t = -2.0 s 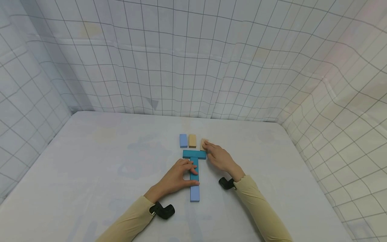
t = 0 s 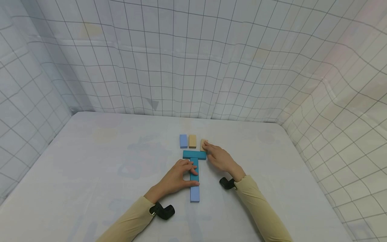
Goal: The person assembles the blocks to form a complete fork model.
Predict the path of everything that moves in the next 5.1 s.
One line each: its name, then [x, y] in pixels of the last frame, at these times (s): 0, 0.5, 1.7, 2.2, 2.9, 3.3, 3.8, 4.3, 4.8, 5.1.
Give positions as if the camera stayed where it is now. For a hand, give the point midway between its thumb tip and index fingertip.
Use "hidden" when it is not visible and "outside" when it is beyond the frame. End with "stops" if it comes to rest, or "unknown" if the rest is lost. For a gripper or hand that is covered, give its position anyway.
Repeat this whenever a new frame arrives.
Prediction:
right hand: [200, 149] [200, 149] [192, 143] [189, 144] [192, 146] [192, 147] stops

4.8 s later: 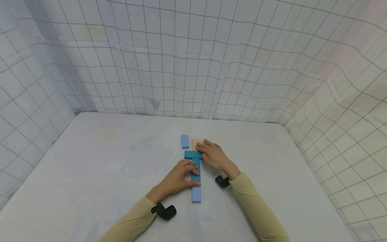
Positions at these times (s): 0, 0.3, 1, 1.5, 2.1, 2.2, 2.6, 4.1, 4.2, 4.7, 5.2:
right hand: [193, 149] [193, 150] [190, 152] [190, 153] [190, 154] stops

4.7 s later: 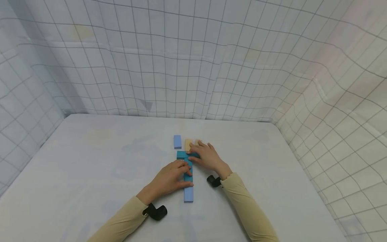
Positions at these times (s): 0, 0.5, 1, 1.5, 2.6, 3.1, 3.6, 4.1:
left hand: [186, 181] [182, 166] [175, 150] [176, 152] stops

